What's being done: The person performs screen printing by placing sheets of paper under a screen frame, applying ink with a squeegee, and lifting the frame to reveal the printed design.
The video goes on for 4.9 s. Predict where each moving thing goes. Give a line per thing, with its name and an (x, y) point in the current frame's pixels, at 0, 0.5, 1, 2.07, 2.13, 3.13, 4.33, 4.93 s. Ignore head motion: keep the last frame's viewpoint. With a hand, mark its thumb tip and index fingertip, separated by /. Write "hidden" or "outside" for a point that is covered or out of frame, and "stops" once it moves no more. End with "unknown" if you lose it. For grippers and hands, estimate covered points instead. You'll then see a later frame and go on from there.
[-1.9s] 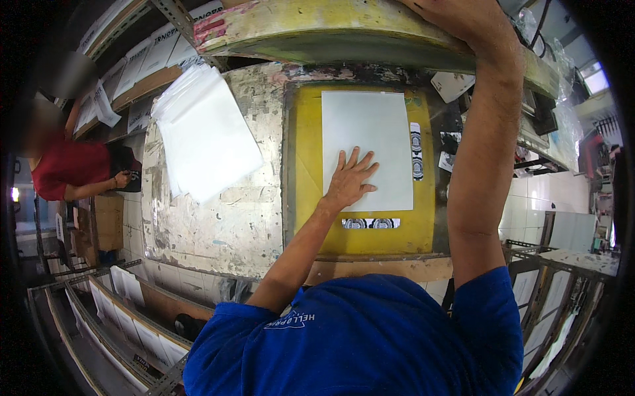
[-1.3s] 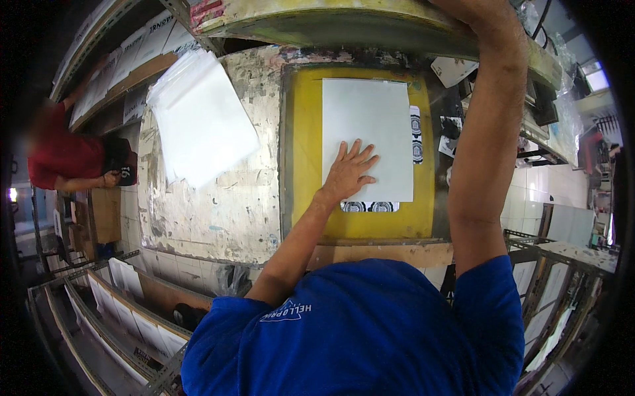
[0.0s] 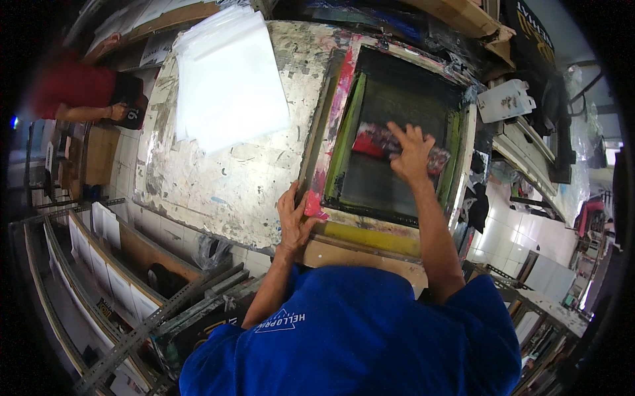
ink-stained wooden screen frame: (395, 139) (393, 142) (393, 138) (500, 72) (510, 70) (484, 30) (468, 42) (467, 38)
red ink-stained squeegee: (400, 148) (413, 73) (414, 97) (508, 27) (516, 29) (528, 22) (501, 12) (498, 12)
white sheet: hidden hidden hidden (461, 170) (461, 170) (413, 136) (115, 135) (115, 135)
white sheet: hidden hidden hidden hidden hidden hidden (231, 81) (350, 137)
left hand: (323, 218)/(308, 191) (324, 223)/(309, 194) (322, 220)/(309, 193) (353, 82)/(345, 70) (359, 82)/(352, 70) (289, 85)/(288, 87) (275, 105)/(274, 104) (354, 168)/(351, 144)
right hand: (397, 157)/(391, 123) (410, 76)/(404, 50) (408, 102)/(397, 83) (518, 73)/(518, 22) (526, 62)/(523, 14) (506, 23)/outside (511, 38)/(506, 4) (509, 37)/(507, 11)

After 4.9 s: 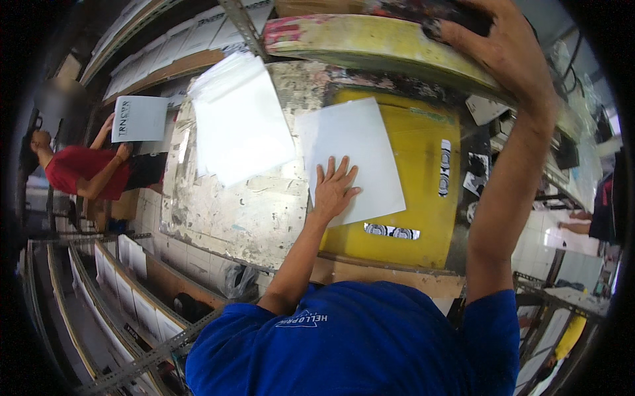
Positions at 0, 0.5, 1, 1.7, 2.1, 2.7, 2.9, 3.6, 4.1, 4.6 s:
ink-stained wooden screen frame: (412, 48) (426, 54) (425, 62) (395, 149) (396, 159) (390, 160) (391, 160) (394, 159) (401, 152) (428, 100)
red ink-stained squeegee: (432, 12) hidden hidden (396, 176) (396, 218) (406, 117) (404, 95) (406, 132) (426, 167) (443, 68)
white sheet: (352, 161) (398, 162) (399, 167) (374, 240) stops
left hand: (360, 190)/(355, 168) (397, 194)/(401, 168) (399, 203)/(403, 177) (342, 213)/(304, 170) (340, 238)/(320, 211) (338, 244)/(320, 217) (338, 244)/(320, 217) (338, 240)/(319, 215) (329, 176)/(303, 151) (342, 213)/(332, 199)
right hand: (445, 31)/(442, 7) (431, 28)/(438, 1) (431, 33)/(437, 8) (414, 188)/(411, 153) (391, 222)/(382, 198) (403, 124)/(394, 95) (401, 99)/(393, 74) (413, 134)/(410, 105) (413, 179)/(414, 137) (428, 67)/(434, 35)

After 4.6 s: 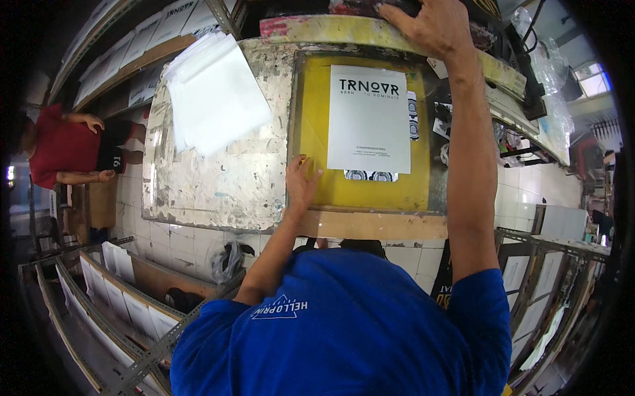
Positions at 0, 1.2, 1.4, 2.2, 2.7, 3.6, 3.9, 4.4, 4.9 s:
ink-stained wooden screen frame: (387, 35) outside (383, 2) (373, 4) (372, 6) (386, 1) (389, 0) (388, 12) (370, 93)
red ink-stained squeegee: (397, 10) outside outside outside outside hidden hidden hidden (374, 127)
white sheet: (369, 120) (356, 114) (323, 108) (174, 136) (174, 136) (174, 136) hidden hidden hidden
white sheet: hidden hidden hidden (218, 91) (213, 93) (355, 107) (368, 117) (370, 118) hidden
left hand: (320, 169)/(309, 156) (305, 72)/(302, 72) (258, 94)/(257, 94) (264, 105)/(256, 99) (262, 107)/(259, 105) (366, 144)/(367, 123) (379, 156)/(381, 135) (380, 159)/(382, 136) (322, 166)/(282, 134)
right hand: (384, 8)/outside outside outside outside outside outside outside outside (381, 133)/(375, 104)

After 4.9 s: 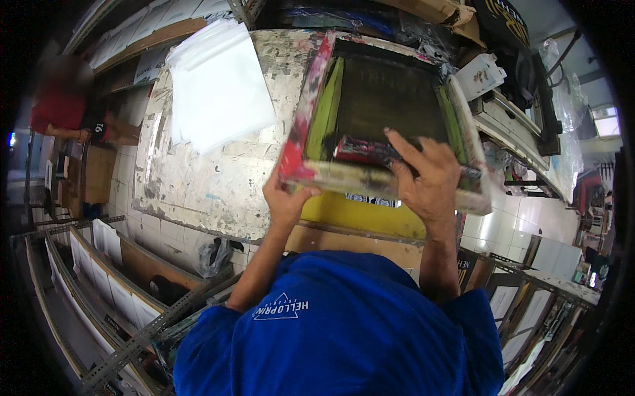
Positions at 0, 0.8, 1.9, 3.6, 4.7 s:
ink-stained wooden screen frame: (387, 114) (374, 122) (376, 121) (443, 29) (398, 3)
red ink-stained squeegee: (387, 155) (388, 107) (387, 123) hidden outside
white sheet: hidden hidden hidden (369, 104) (141, 115)
left hand: (323, 187)/(284, 145) (316, 208)/(299, 182) (317, 205)/(292, 177) (291, 71)/(289, 70) (268, 109)/(266, 108)
right hand: (393, 163)/(392, 131) (385, 113)/(377, 85) (393, 129)/(390, 94) outside outside

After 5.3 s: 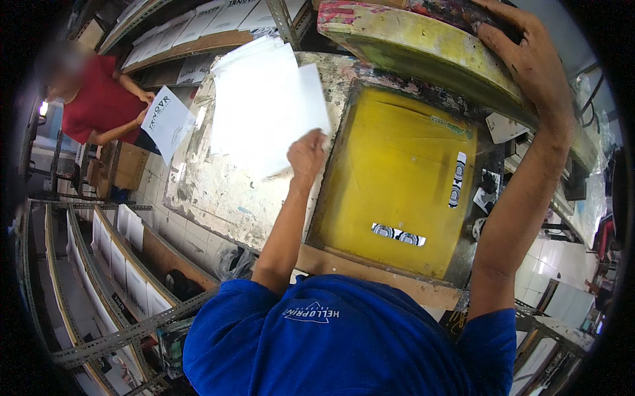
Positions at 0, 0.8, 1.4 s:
ink-stained wooden screen frame: (442, 54) (464, 67) (452, 76)
white sheet: (286, 124) (412, 168) (411, 171)
left hand: (325, 139)/(320, 131) (412, 209)/(419, 186) (410, 213)/(419, 189)
right hand: (497, 32)/(488, 18) (486, 29)/(466, 8) (474, 37)/(463, 18)

